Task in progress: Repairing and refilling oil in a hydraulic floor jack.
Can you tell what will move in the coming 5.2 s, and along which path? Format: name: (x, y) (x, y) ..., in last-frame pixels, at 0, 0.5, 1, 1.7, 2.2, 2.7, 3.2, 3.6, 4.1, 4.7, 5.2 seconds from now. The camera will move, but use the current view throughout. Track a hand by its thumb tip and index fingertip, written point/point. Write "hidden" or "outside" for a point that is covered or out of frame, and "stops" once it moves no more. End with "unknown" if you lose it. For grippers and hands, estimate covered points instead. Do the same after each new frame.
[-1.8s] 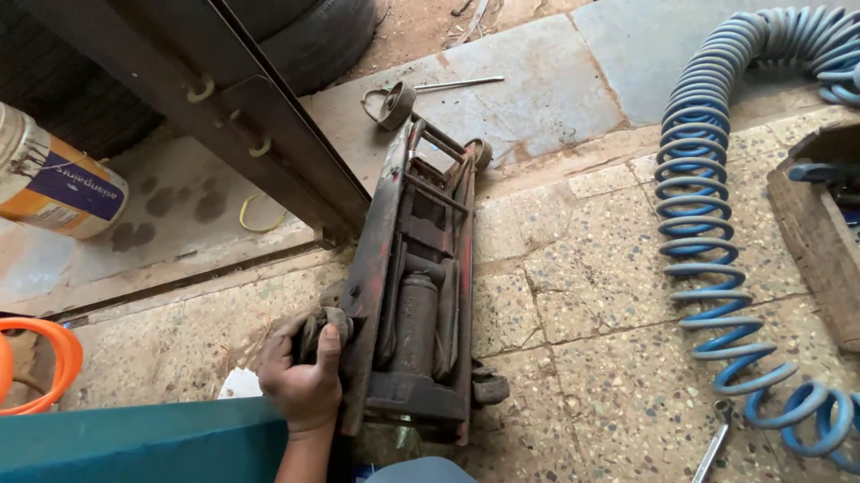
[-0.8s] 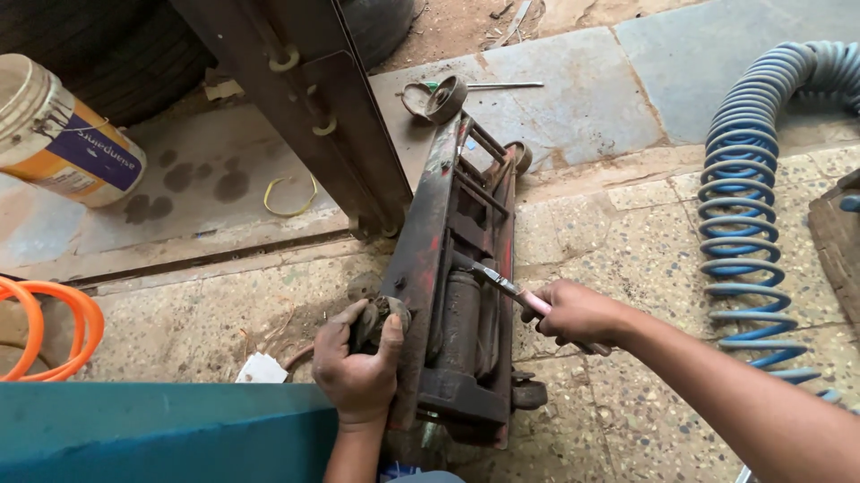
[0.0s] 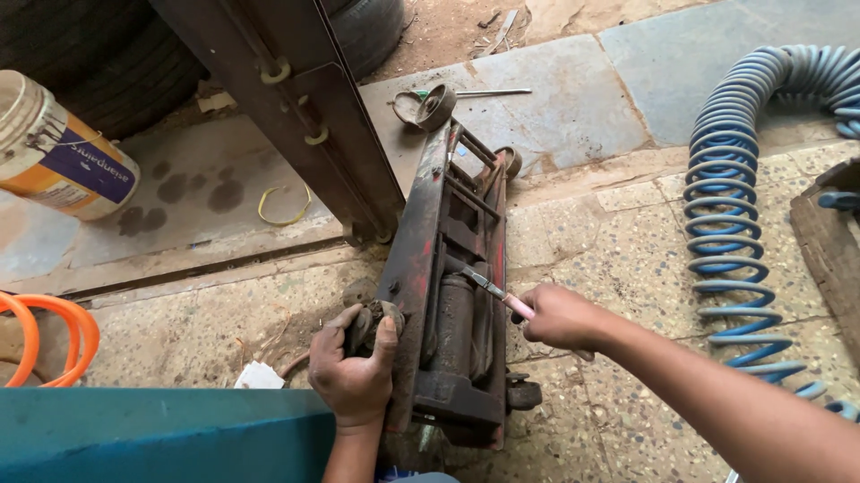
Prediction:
pink-handled pliers: (519, 307) (514, 306) (509, 307) (507, 318) (494, 315) (510, 306) (499, 296) (491, 294) (487, 296) (516, 264) (510, 278)
right hand: (534, 333)/(532, 326) (517, 335)/(512, 326) (514, 321)/(518, 324) (508, 338)/(514, 334) (501, 336)/(502, 335) (516, 329)/(514, 329) (503, 316)/(517, 315) (500, 306)/(516, 316) (495, 311)/(518, 318) (535, 280)/(536, 276) (529, 305)/(530, 295)

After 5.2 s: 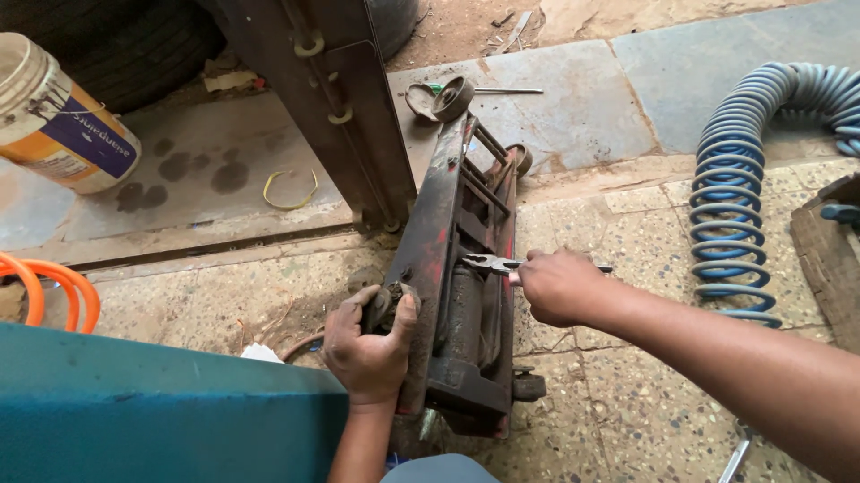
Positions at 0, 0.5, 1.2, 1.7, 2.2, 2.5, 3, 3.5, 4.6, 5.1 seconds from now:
pink-handled pliers: (524, 270) (507, 278) (506, 291) (537, 314) (501, 293) (500, 288) (515, 281) (511, 276) (509, 290) (527, 307)
right hand: (543, 297)/(543, 288) (519, 314)/(520, 310) (504, 302)/(510, 308) (542, 336)/(543, 329) (503, 315)/(514, 315) (509, 320)/(513, 318) (514, 305)/(524, 304) (518, 302)/(522, 305) (504, 305)/(514, 313) (539, 330)/(533, 330)

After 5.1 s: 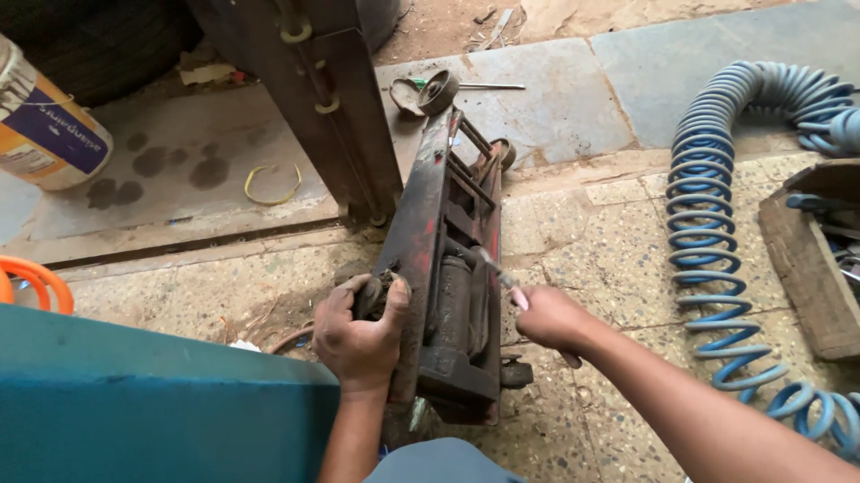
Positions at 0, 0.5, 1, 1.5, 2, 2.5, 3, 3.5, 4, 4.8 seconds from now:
pink-handled pliers: (519, 297) (500, 280) (495, 286) (487, 286) (514, 285) (530, 262) (519, 239) (503, 220) (500, 221) (513, 211)
right hand: (531, 319)/(524, 319) (516, 309)/(519, 306) (512, 311)/(513, 314) (499, 311)/(501, 314) (527, 315)/(525, 308) (537, 277)/(533, 276) (542, 262)/(524, 244) (523, 222)/(506, 225) (501, 234)/(523, 228) (537, 217)/(527, 220)

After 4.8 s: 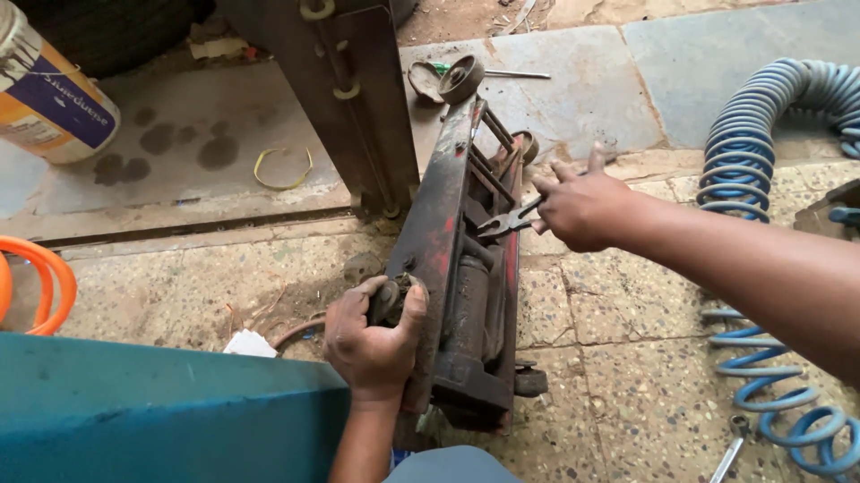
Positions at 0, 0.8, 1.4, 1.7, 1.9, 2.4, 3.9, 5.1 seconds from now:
pink-handled pliers: (535, 213) (538, 282) (531, 289) (533, 276) (536, 267) (539, 276) (539, 275) (514, 301)
right hand: (562, 222)/(549, 224) (561, 309)/(554, 304) (552, 320)/(546, 312) (549, 300)/(542, 293) (538, 284)/(535, 273) (543, 291)/(537, 278) (546, 285)/(535, 284) (525, 328)/(526, 323)

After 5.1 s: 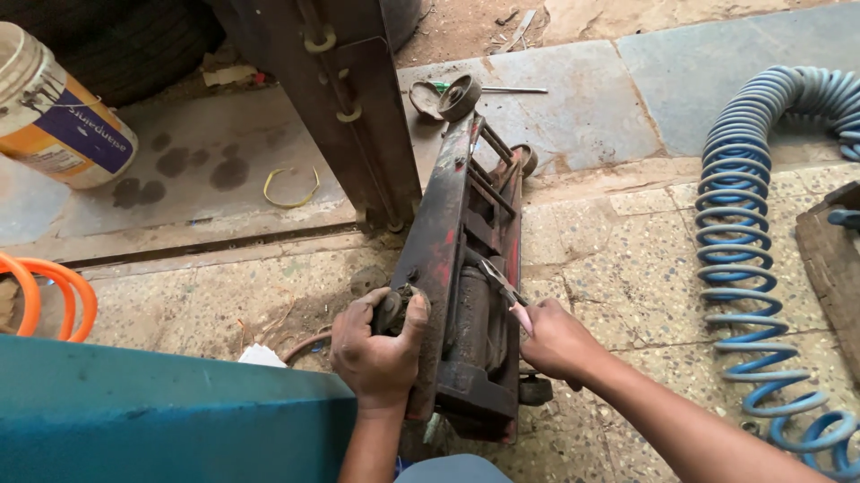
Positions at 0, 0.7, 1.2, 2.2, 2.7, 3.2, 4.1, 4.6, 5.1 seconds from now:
pink-handled pliers: (520, 310) (516, 302) (515, 301) (533, 291) (536, 274) (537, 265) (552, 260) (548, 270) (548, 261)
right hand: (531, 337)/(532, 331) (522, 326)/(528, 319) (516, 316)/(523, 317) (559, 310)/(548, 311) (560, 286)/(553, 292) (557, 275)/(557, 280) (570, 273)/(563, 270) (551, 281)/(565, 285) (572, 272)/(566, 276)

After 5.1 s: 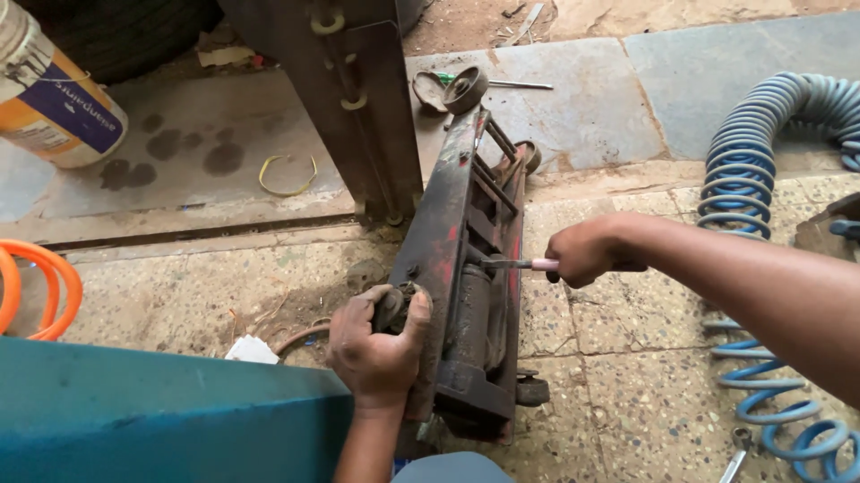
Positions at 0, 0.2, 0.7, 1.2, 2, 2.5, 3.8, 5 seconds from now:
pink-handled pliers: (548, 264) (543, 261) (542, 258) (540, 264) (536, 277) (539, 284) (540, 280) (535, 291)
right hand: (573, 276)/(566, 280) (575, 272)/(561, 278) (558, 278)/(560, 280) (559, 274)/(553, 284) (551, 285)/(562, 297) (556, 297)/(556, 302) (550, 284)/(551, 289) (540, 297)/(542, 302)

